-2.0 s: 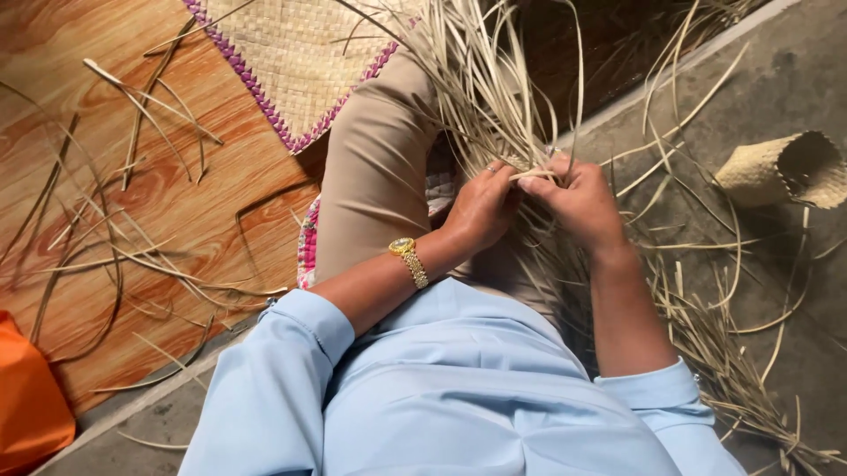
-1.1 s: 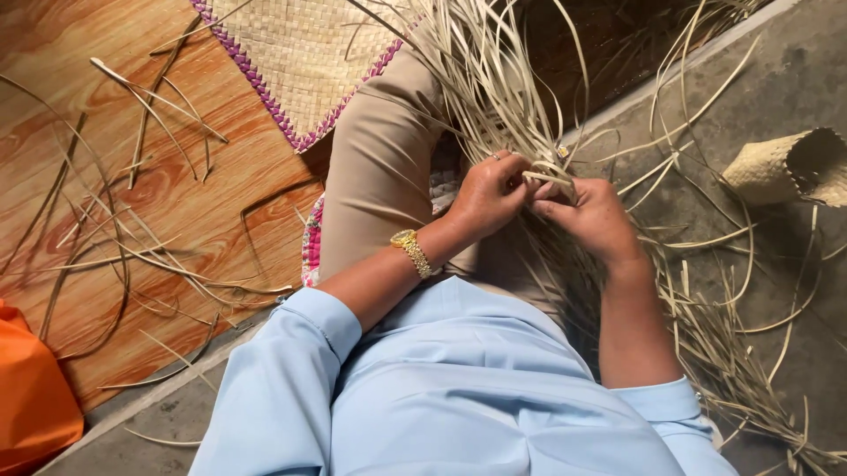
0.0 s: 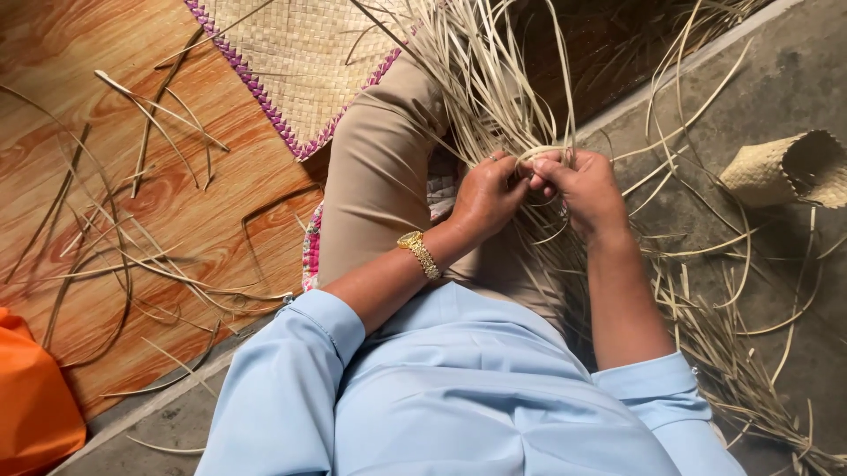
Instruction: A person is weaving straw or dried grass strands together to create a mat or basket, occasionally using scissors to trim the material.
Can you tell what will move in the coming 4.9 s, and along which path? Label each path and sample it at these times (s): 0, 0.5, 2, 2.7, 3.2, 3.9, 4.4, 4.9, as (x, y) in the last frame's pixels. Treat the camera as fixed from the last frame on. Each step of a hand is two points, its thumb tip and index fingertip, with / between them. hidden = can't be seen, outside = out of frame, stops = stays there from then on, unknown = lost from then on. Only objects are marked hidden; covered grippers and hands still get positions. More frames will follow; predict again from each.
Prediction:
partly woven straw piece with long loose strands: (529, 161) (533, 163) (526, 158) (512, 150) (510, 153) (505, 155) (513, 163) (516, 161)
left hand: (528, 184)/(518, 181) (525, 171)/(520, 176) (510, 173)/(503, 158) (520, 168)/(506, 171) (518, 169)/(516, 164) (516, 181)/(510, 175) (494, 189)/(475, 183) (508, 177)/(497, 175)
right hand: (535, 164)/(538, 166) (758, 87)/outside (513, 207)/(528, 210) (521, 157)/(532, 156) (517, 174)/(519, 162) (474, 162)/(488, 109) (563, 100)/(548, 70) (532, 169)/(518, 141)

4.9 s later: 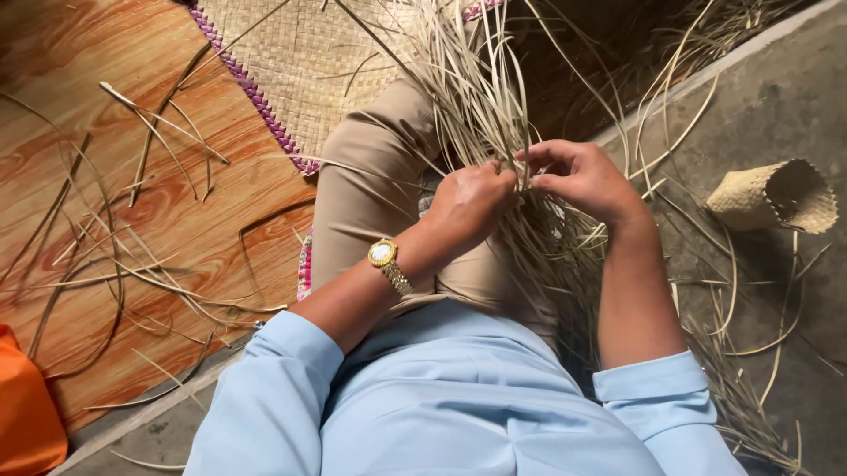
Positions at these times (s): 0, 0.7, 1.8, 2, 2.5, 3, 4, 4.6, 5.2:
partly woven straw piece with long loose strands: (520, 177) (516, 178) (514, 182) (514, 184) (514, 183) (507, 183) (507, 185) stops
left hand: (512, 192)/(502, 190) (500, 198)/(503, 194) (505, 203)/(504, 199) (502, 204)/(501, 197) (501, 209)/(503, 201) (502, 208)/(497, 201) (488, 211)/(492, 200) (483, 201)/(480, 193) (487, 204)/(489, 197)
right hand: (536, 185)/(522, 157) (510, 187)/(509, 178) (520, 201)/(514, 189) (525, 200)/(519, 188) (501, 200)/(508, 187) (510, 203)/(507, 189) stops

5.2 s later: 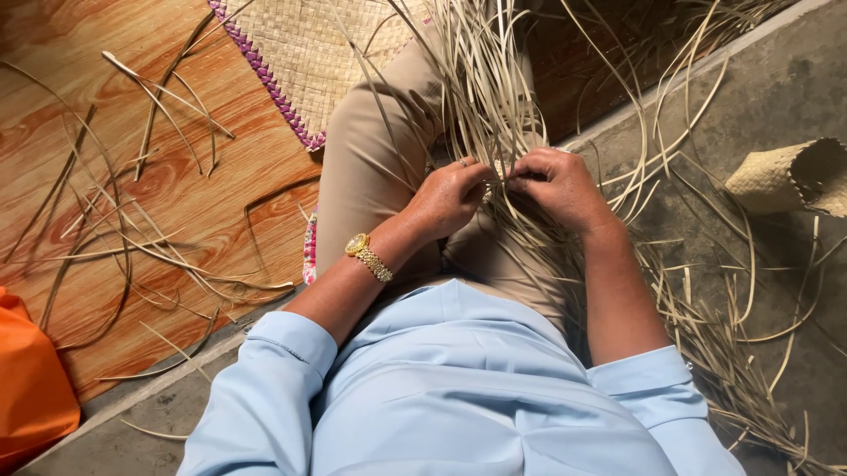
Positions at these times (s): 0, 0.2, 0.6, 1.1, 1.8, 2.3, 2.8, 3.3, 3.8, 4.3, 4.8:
left hand: (488, 189)/(491, 182) (497, 189)/(496, 183) (501, 189)/(502, 184) (494, 186)/(492, 182) (495, 185)/(490, 186) (494, 193)/(496, 188) (483, 189)/(489, 184) (470, 181)/(484, 182) (500, 201)/(500, 195) (490, 194)/(484, 194) (488, 186)/(482, 182)
right hand: (511, 189)/(508, 179) (515, 191)/(512, 178) (508, 166)/(515, 160) (515, 180)/(508, 169) (514, 165)/(509, 139) (504, 178)/(507, 169) (496, 188)/(508, 180) (505, 191)/(505, 182) (507, 189)/(516, 178) (524, 159)/(536, 155) (497, 193)/(497, 173)

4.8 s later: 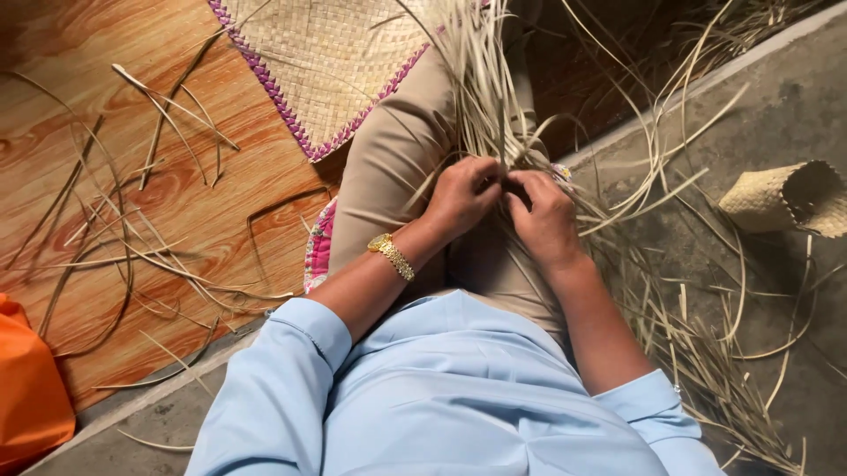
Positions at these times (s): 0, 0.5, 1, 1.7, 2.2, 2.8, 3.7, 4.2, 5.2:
left hand: (499, 189)/(494, 186) (499, 204)/(508, 195) (509, 206)/(507, 199) (504, 193)/(504, 190) (506, 195)/(509, 183) (501, 196)/(494, 188) (497, 187)/(495, 177) (494, 182)/(495, 178) (505, 193)/(492, 187)
right hand: (507, 197)/(508, 178) (511, 193)/(514, 182) (516, 186)/(525, 186) (584, 177)/(584, 172) (514, 210)/(513, 205) (520, 186)/(525, 185) (502, 229)/(514, 225) (517, 194)/(523, 187) (502, 171)/(503, 172)

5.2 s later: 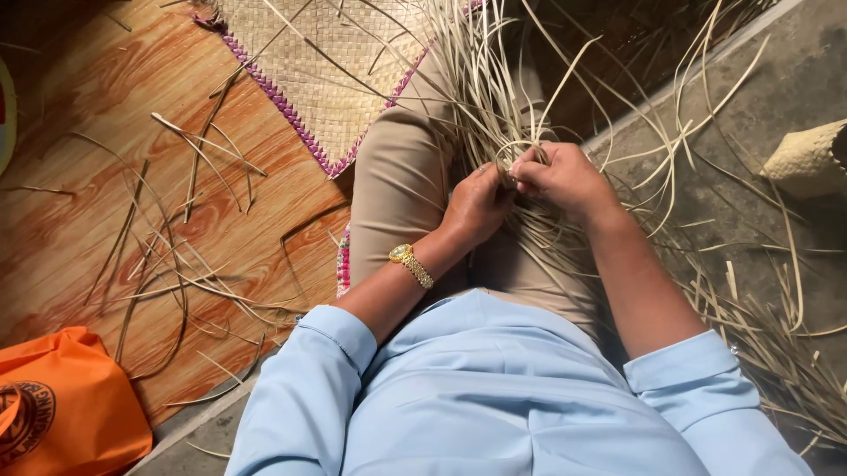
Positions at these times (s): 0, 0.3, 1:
right hand: (515, 171)/(515, 172) (518, 168)/(520, 158) (529, 214)/(539, 211)

